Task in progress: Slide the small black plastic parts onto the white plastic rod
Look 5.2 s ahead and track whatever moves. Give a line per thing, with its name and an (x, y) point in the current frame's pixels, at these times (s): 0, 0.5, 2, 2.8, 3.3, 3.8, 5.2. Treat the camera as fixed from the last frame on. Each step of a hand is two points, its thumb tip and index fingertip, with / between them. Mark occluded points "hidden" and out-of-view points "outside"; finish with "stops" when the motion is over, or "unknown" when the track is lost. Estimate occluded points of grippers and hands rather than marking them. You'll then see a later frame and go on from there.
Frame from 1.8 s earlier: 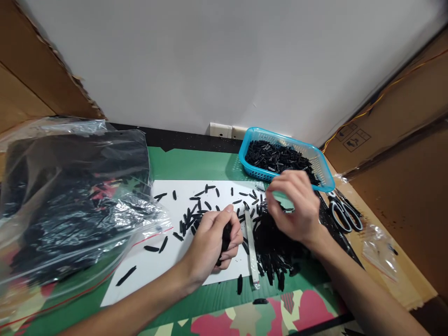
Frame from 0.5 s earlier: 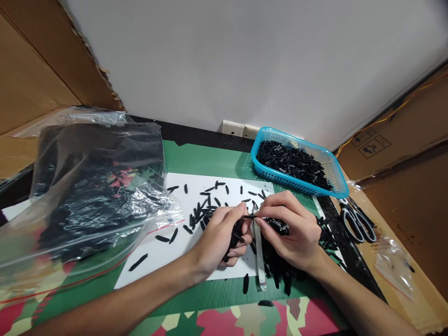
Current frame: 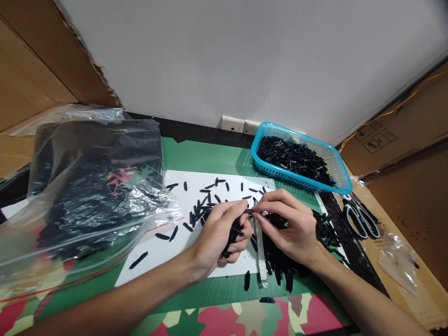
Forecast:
small black plastic part: (250, 212) (250, 211) (253, 223) (267, 199) (324, 160) hidden hidden
left hand: (251, 199)/(241, 222) (250, 199)/(241, 220) (249, 199)/(243, 225) (247, 196)/(242, 226) (250, 205)/(247, 233) unknown
right hand: (259, 213)/(252, 213) (260, 211)/(254, 212) (258, 223)/(253, 225) (278, 200)/(275, 202) (325, 167)/(325, 162) (248, 228)/(236, 224) (262, 211)/(256, 216)

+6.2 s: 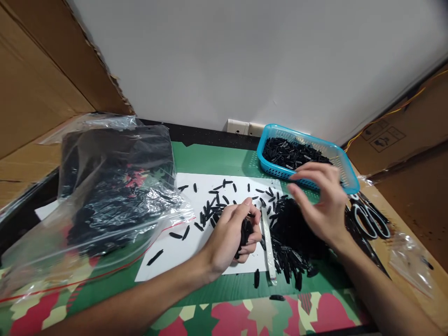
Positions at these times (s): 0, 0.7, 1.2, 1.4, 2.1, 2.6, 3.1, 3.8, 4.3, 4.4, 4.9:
small black plastic part: hidden (256, 211) (261, 208) (261, 206) (262, 206) (263, 207) (279, 196) hidden hidden hidden hidden
left hand: (256, 198)/(255, 220) (256, 194)/(258, 207) (261, 200)/(253, 216) (262, 200)/(254, 215) (263, 200)/(255, 216) (263, 201)/(256, 216) (258, 198)/(260, 214) (254, 196)/(259, 208) (256, 198)/(257, 214) (257, 199)/(256, 218) (260, 201)/(254, 220)
right hand: (291, 184)/(293, 180) (265, 210)/(261, 211) (265, 208)/(265, 208) (268, 206)/(265, 207) (268, 206)/(266, 208) (270, 208)/(268, 209) (283, 196)/(284, 196) (253, 238)/(256, 234) (266, 210)/(266, 217) (267, 207)/(267, 216) (266, 211)/(266, 219)

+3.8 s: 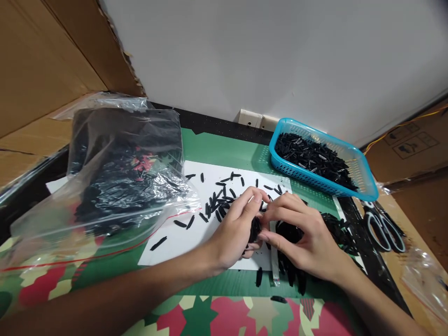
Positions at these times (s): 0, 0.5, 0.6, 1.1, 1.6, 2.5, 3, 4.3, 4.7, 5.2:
handful of small black plastic parts: (254, 229) (252, 230) (252, 232) (254, 231) (256, 231) (254, 229) (253, 226) (256, 233) (253, 229) (257, 237)
small black plastic part: hidden hidden hidden hidden hidden hidden hidden hidden (275, 240) (280, 214)
left hand: (264, 191)/(268, 204) (266, 193)/(265, 209) (268, 194)/(264, 214) (271, 197)/(261, 216) (272, 200)/(263, 218) (270, 193)/(261, 213) (263, 189)/(264, 205) (274, 198)/(263, 222) (268, 196)/(259, 218) (276, 206)/(264, 230)
right hand: (260, 235)/(264, 230) (275, 207)/(275, 215) (277, 204)/(276, 213) (275, 208)/(274, 216) (275, 216)/(268, 222) (277, 211)/(272, 216) (306, 185)/(305, 178) (277, 212)/(273, 213) (279, 236)/(281, 234) (282, 216)/(282, 219)

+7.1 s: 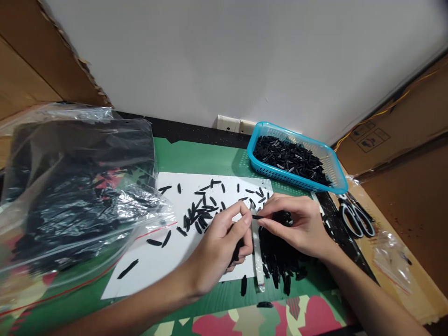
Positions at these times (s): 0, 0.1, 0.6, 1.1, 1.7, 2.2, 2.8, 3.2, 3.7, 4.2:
handful of small black plastic parts: (237, 249) (236, 249) (232, 239) (233, 240) (235, 242) (234, 249) (233, 242) stops
small black plastic part: (257, 217) (255, 213) (316, 171) hidden hidden hidden hidden hidden hidden hidden
small black plastic part: hidden hidden hidden hidden (250, 229) (252, 214) (248, 211) hidden hidden hidden
left hand: (257, 215)/(247, 229) (256, 215)/(246, 227) (243, 200)/(244, 217) (239, 198)/(246, 213) (251, 203)/(244, 221) (253, 209)/(245, 226) (247, 203)/(240, 222) (249, 202)/(243, 216) (242, 200)/(242, 214) (245, 201)/(244, 219)
right hand: (261, 221)/(260, 220) (261, 218)/(260, 218) (317, 170)/(316, 171) (242, 249)/(242, 241) (255, 225)/(257, 236) (255, 209)/(255, 222) (255, 210)/(251, 216) (284, 188)/(281, 189) (239, 249)/(234, 241) (243, 243)/(236, 246)

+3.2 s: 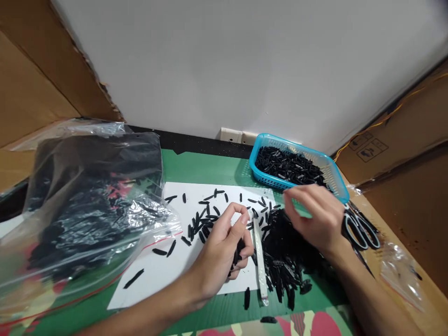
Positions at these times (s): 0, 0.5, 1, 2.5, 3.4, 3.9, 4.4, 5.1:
handful of small black plastic parts: (238, 251) (236, 251) (238, 251) (234, 246) (236, 245) (236, 245) (234, 247) (232, 243)
small black plastic part: hidden hidden hidden hidden hidden hidden (249, 224) (247, 212)
left hand: (252, 212)/(247, 226) (246, 209)/(246, 224) (249, 211)/(248, 229) (249, 208)/(246, 239) (246, 208)/(243, 237) (242, 206)/(243, 227) (246, 211)/(245, 236) (248, 205)/(242, 224)
right hand: (287, 198)/(283, 199) (244, 259)/(239, 250) (247, 252)/(241, 256) (260, 232)/(255, 233) (298, 188)/(298, 182) (238, 258)/(231, 248) (255, 226)/(258, 225) (254, 215)/(251, 214)

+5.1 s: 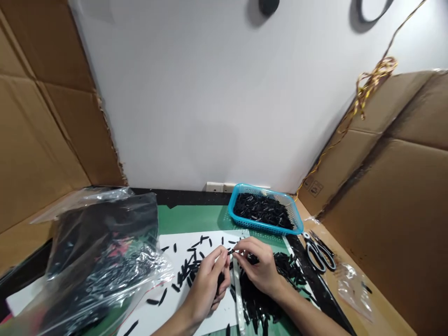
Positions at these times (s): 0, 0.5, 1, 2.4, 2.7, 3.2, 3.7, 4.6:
handful of small black plastic parts: (220, 280) (223, 276) (229, 281) (227, 287) (225, 286) (234, 293) (231, 283) (224, 277)
small black plastic part: (231, 252) (233, 250) (239, 255) (244, 268) (243, 268) (243, 266) (239, 259) hidden
left hand: (231, 246)/(228, 264) (234, 245)/(229, 259) (241, 251)/(235, 263) (247, 271)/(238, 284) (245, 270)/(237, 276) (246, 266)/(239, 265) (242, 256)/(235, 261) (234, 249)/(234, 253)
right hand: (236, 254)/(234, 254) (239, 254)/(235, 255) (246, 257)/(242, 256) (250, 269)/(244, 269) (248, 274)/(245, 272) (247, 276)/(244, 267) (241, 267)/(238, 264) (280, 218)/(275, 216)

